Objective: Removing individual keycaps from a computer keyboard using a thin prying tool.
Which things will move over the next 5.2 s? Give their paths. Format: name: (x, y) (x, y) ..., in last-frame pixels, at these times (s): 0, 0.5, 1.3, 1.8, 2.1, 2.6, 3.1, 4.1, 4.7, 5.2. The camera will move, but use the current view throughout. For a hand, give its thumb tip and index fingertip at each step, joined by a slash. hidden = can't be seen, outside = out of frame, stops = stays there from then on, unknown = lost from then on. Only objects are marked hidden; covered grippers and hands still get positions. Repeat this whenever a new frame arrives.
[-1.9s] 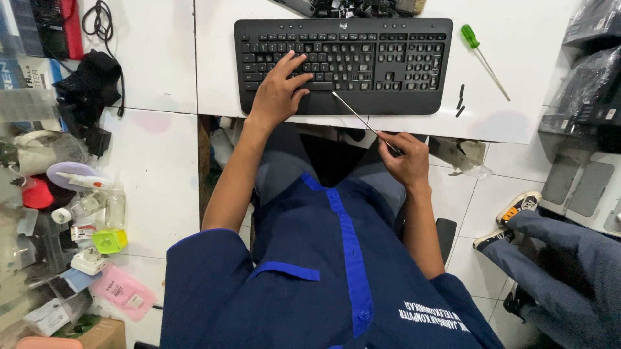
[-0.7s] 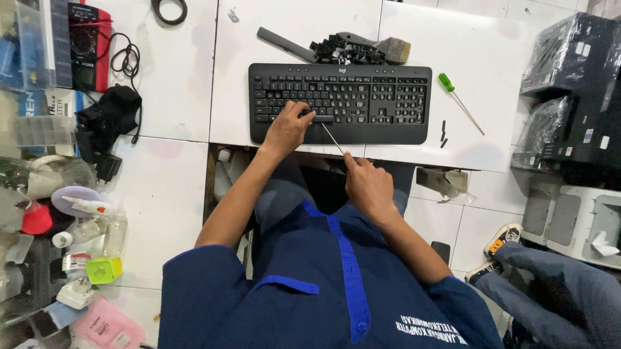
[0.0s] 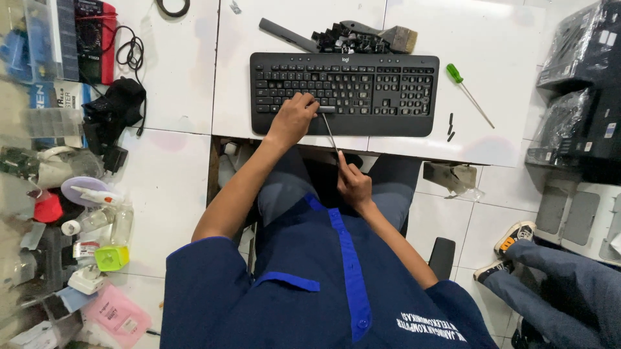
black-handled flat screwdriver: (336, 147) (337, 148) (337, 142) (337, 145) (330, 146) (331, 145) (328, 141) (319, 145) (335, 148) (348, 141)
long black spacebar keycap: (316, 110) (316, 110) (316, 110) (316, 110) (316, 110) (316, 110) (316, 110) (311, 107) (322, 76) (300, 39)
left hand: (315, 114)/(317, 106) (311, 115)/(315, 104) (297, 114)/(302, 99) (296, 112)/(302, 105) (296, 112)/(301, 105) (297, 111)/(302, 106) (295, 111)/(301, 108) (301, 109)/(301, 107) (308, 81)/(310, 78) (292, 43)/(293, 34)
right hand: (343, 167)/(337, 152) (342, 168)/(339, 154) (345, 158)/(341, 148) (350, 166)/(340, 148) (340, 168)/(334, 152) (346, 167)/(335, 150) (337, 154)/(336, 160) (331, 176)/(322, 148) (337, 171)/(338, 153) (355, 164)/(352, 145)

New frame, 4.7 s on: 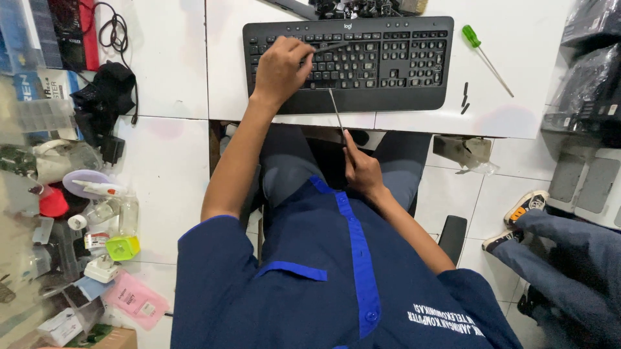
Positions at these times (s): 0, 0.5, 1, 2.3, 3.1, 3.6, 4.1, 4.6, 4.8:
black-handled flat screwdriver: (342, 127) (355, 119) (354, 120) (351, 117) (347, 119) (353, 121) (345, 119) stops
long black spacebar keycap: (325, 48) (298, 6) (294, 17) stops
small black keycap: hidden hidden (332, 75) (332, 75) (329, 78) (318, 18) hidden hidden hidden
left hand: (309, 54)/(312, 51) (290, 11)/(291, 1) (331, 83)/(334, 72) (329, 72)/(333, 62) (326, 81)/(329, 77) (325, 19)/(324, 9) (318, 81)/(317, 70) (318, 86)/(320, 75) (318, 85)/(320, 75)
right hand: (345, 152)/(345, 133) (364, 143)/(360, 123) (361, 141)/(358, 123) (360, 140)/(355, 124) (355, 139)/(352, 125) (359, 141)/(357, 126) (354, 139)/(350, 124) stops

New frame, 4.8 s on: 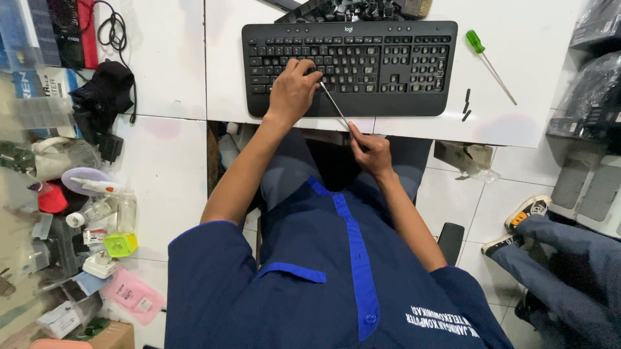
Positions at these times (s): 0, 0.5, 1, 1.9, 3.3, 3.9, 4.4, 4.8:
black-handled flat screwdriver: (343, 116) (351, 121) (342, 119) (338, 122) (333, 119) (327, 122) (340, 128) (335, 127)
small black keycap: hidden hidden hidden hidden (307, 81) (307, 81) (313, 30) hidden
left hand: (316, 84)/(319, 74) (311, 80)/(317, 76) (312, 84)/(315, 75) (315, 82)/(314, 78) (306, 86)/(308, 73) (307, 83)/(307, 79) (314, 35)/(312, 27) (313, 21)/(309, 9)
right hand: (352, 136)/(349, 124) (357, 141)/(357, 127) (351, 140)/(346, 124) (346, 144)/(343, 130) (345, 139)/(340, 123) (337, 143)/(332, 129) (346, 148)/(344, 133) (344, 148)/(341, 134)

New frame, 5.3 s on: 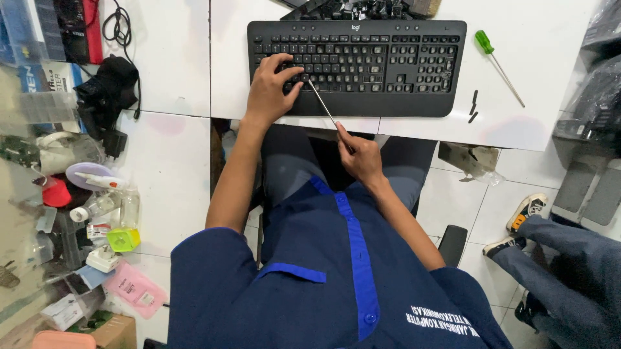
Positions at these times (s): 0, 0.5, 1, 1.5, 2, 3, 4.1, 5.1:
small black keycap: (304, 77) (303, 78) (305, 42) hidden hidden hidden hidden hidden
small black keycap: hidden hidden hidden hidden (295, 79) (309, 8) hidden hidden
small black keycap: hidden hidden hidden hidden hidden hidden (287, 80) (298, 61)
left hand: (301, 82)/(302, 69) (303, 80)/(305, 72) (306, 47)/(304, 36) (300, 32)/(299, 17) (295, 85)/(294, 72) (314, 7)/(311, 2) (289, 88)/(288, 75) (300, 66)/(298, 55)

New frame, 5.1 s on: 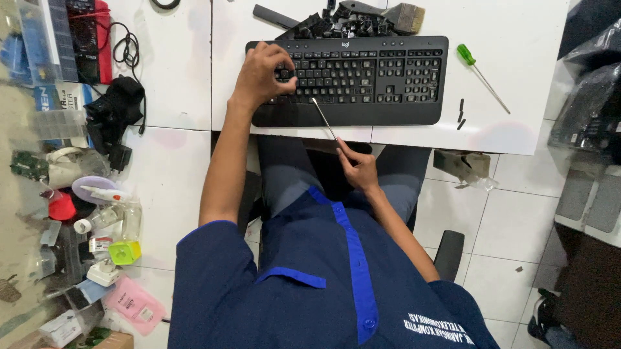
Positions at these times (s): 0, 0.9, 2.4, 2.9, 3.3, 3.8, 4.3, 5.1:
black-handled flat screwdriver: (333, 133) (315, 132) (307, 134) (312, 140) (305, 137) (310, 128) (306, 127) (301, 132)
small black keycap: hidden (283, 100) (281, 101) (293, 35) hidden hidden hidden hidden
left hand: (294, 79)/(292, 70) (280, 109)/(282, 96) (285, 108)/(285, 96) (302, 38)/(294, 24) (270, 93)/(271, 81) (271, 109)/(275, 92) (270, 108)/(275, 94) (271, 108)/(273, 98)
right hand: (339, 153)/(338, 138) (329, 151)/(320, 137) (320, 152)/(312, 138) (322, 158)/(317, 143) (319, 156)/(310, 140) (323, 145)/(313, 129) (323, 147)/(310, 129) (316, 151)/(306, 136)

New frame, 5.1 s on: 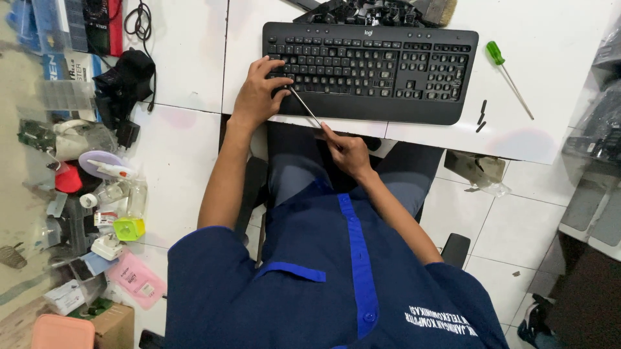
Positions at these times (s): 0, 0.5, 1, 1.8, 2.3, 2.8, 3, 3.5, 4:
black-handled flat screwdriver: (316, 119) (317, 119) (331, 124) (327, 124) (328, 121) (316, 116) (310, 115) (328, 125) (327, 122)
small black keycap: (286, 86) (287, 84) (285, 86) (297, 78) (330, 18) hidden hidden hidden hidden
small black keycap: hidden hidden hidden hidden hidden (290, 78) (288, 76) (293, 73) (312, 17)
left hand: (288, 91)/(291, 82) (288, 90)/(290, 81) (287, 89)/(290, 82) (298, 77)/(296, 75) (329, 23)/(329, 16) (288, 85)/(293, 73) (285, 82)/(291, 74) (294, 76)/(296, 73) (316, 20)/(316, 11)
right hand: (329, 140)/(322, 124) (325, 139)/(322, 125) (335, 142)/(335, 128) (333, 145)/(331, 130) (336, 141)/(333, 127) (325, 136)/(319, 121) (321, 139)/(316, 122) (334, 148)/(333, 132) (332, 143)/(331, 127)

